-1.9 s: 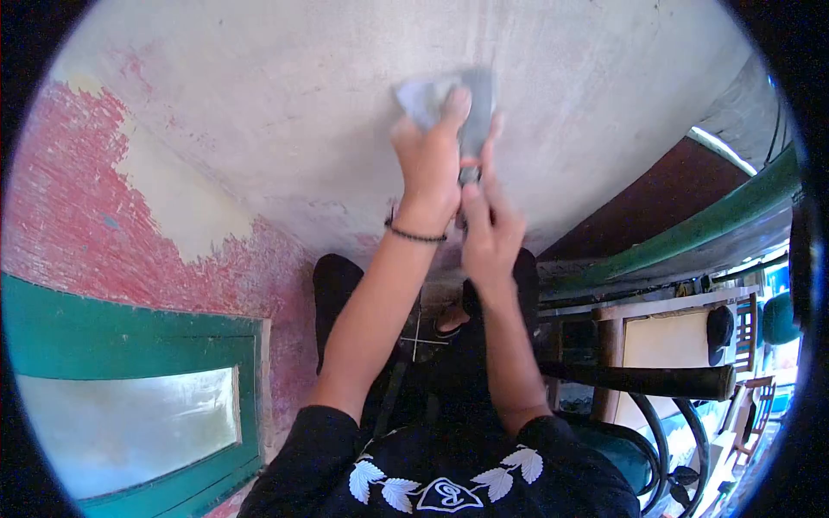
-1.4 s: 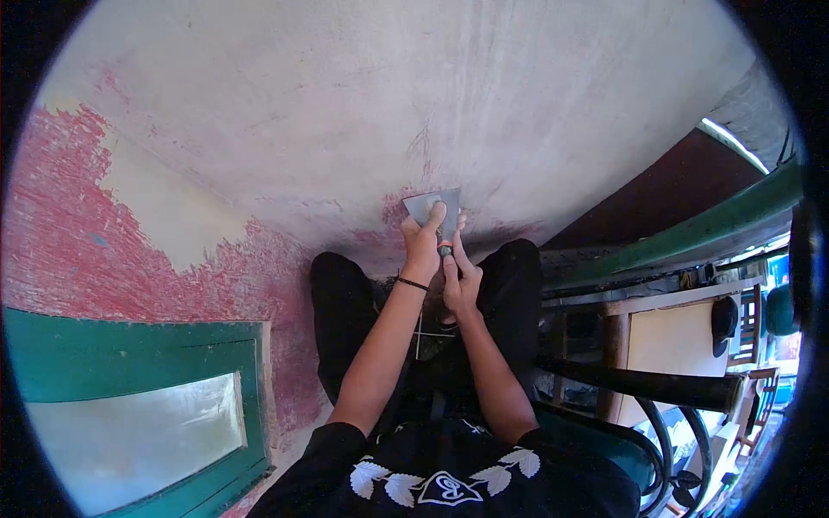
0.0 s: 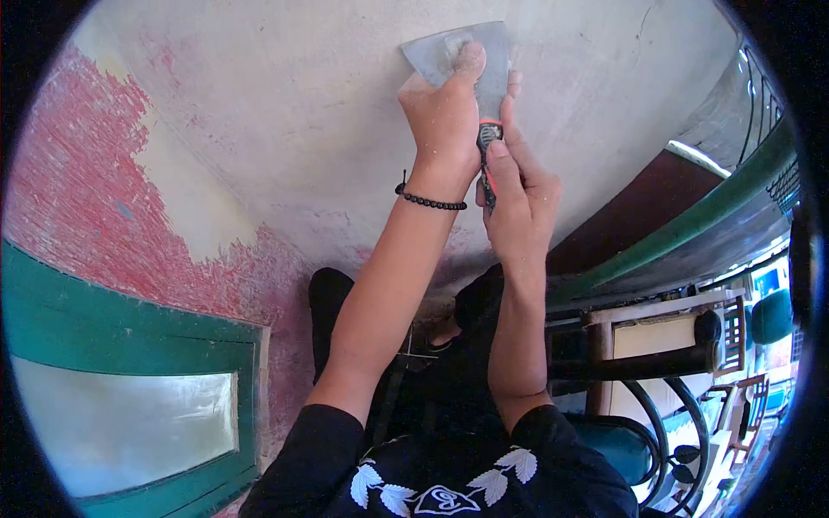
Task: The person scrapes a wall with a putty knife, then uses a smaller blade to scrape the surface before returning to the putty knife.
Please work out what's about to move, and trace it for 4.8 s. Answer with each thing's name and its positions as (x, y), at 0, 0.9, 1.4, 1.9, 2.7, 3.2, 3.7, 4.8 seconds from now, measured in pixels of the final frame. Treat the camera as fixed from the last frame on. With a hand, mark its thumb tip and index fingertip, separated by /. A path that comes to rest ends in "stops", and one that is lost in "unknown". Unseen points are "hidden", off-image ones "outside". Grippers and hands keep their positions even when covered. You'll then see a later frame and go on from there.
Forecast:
metal putty knife with black and orange handle: (484, 96) (439, 239) (449, 219) (474, 166) (473, 170) (444, 244) (458, 222) (425, 306)
left hand: (478, 50)/(481, 52) (439, 214)/(440, 217) (449, 186)/(451, 190) (471, 127)/(473, 132) (474, 128)/(474, 130) (445, 223)/(444, 224) (461, 193)/(460, 197) (404, 306)/(411, 305)
right hand: (496, 150)/(501, 113) (445, 263)/(451, 242) (456, 248)/(462, 225) (481, 206)/(488, 177) (482, 208)/(493, 172) (447, 269)/(452, 251) (464, 250)/(472, 224) (433, 308)/(440, 303)

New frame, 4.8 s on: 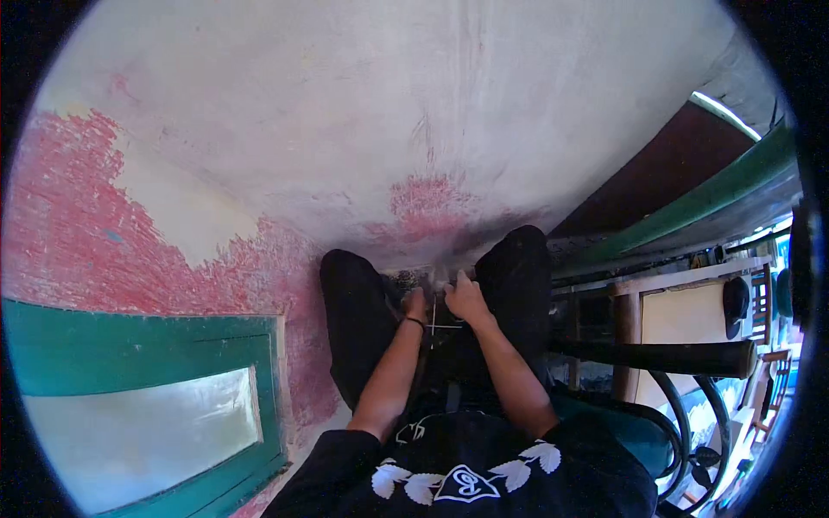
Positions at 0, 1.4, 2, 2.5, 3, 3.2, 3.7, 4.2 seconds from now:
metal putty knife with black and orange handle: (442, 280) (392, 241) (386, 240) stops
left hand: (422, 278)/(430, 277) (389, 230)/(388, 231) (385, 229)/(382, 229) (383, 229)/(383, 228) (384, 229)/(384, 230) stops
right hand: (450, 282)/(457, 275) (395, 239)/(402, 257) (387, 233)/(394, 247) (391, 243)/(397, 264) (392, 258)/(393, 265) stops

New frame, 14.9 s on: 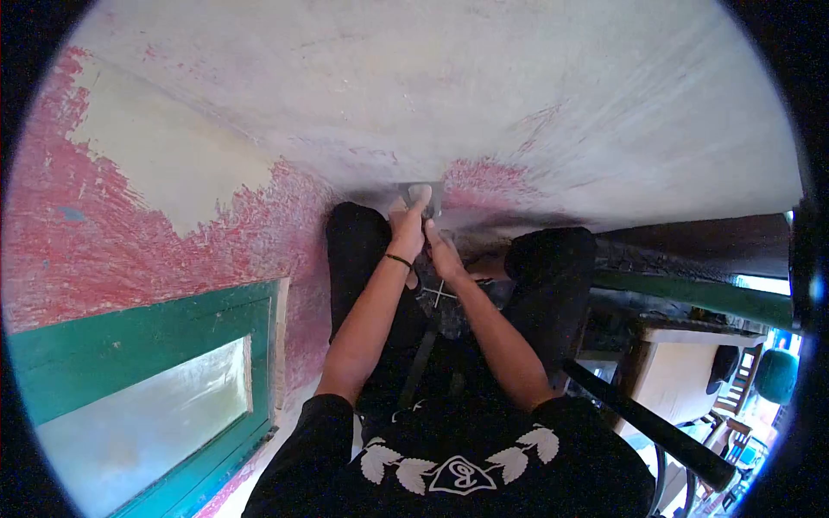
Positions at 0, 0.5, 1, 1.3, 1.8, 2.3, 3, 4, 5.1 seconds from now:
right hand: (429, 221)/(421, 230) (434, 226)/(424, 240) (435, 222)/(429, 232) (434, 225)/(429, 236) (433, 218)/(426, 231) (430, 224)/(425, 236) (428, 221)/(422, 239) (434, 223)/(424, 253) (434, 217)/(427, 232)

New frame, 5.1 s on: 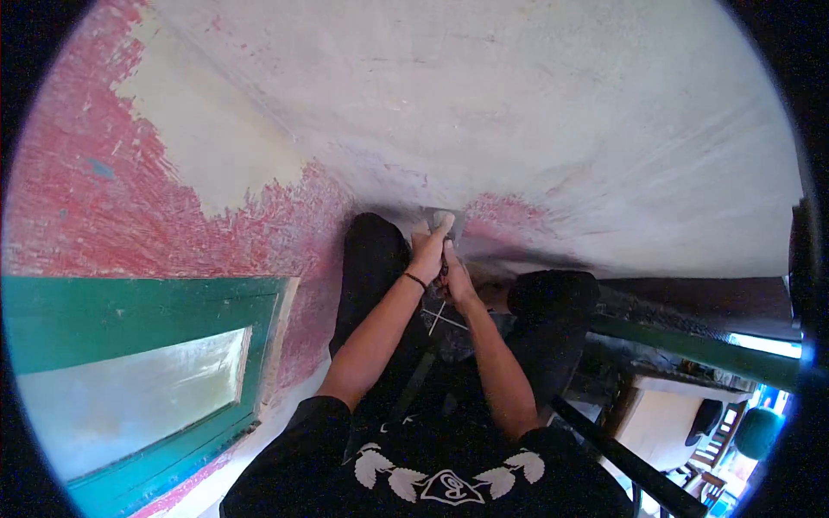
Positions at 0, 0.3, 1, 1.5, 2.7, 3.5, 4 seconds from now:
metal putty knife with black and orange handle: (446, 232) (445, 235) (446, 235) (443, 234) (440, 236) (450, 274) (460, 256)
left hand: (450, 217)/(446, 220) (449, 223)/(442, 226) (449, 220)/(444, 221) (447, 222)/(442, 224) (446, 220)/(444, 216) (430, 229)/(427, 236) (468, 269)/(474, 276)
right hand: (448, 242)/(438, 255) (447, 246)/(436, 265) (447, 247)/(437, 264) (443, 250)/(436, 259) (444, 246)/(432, 260) (447, 279)/(452, 288) (466, 283)/(489, 272)

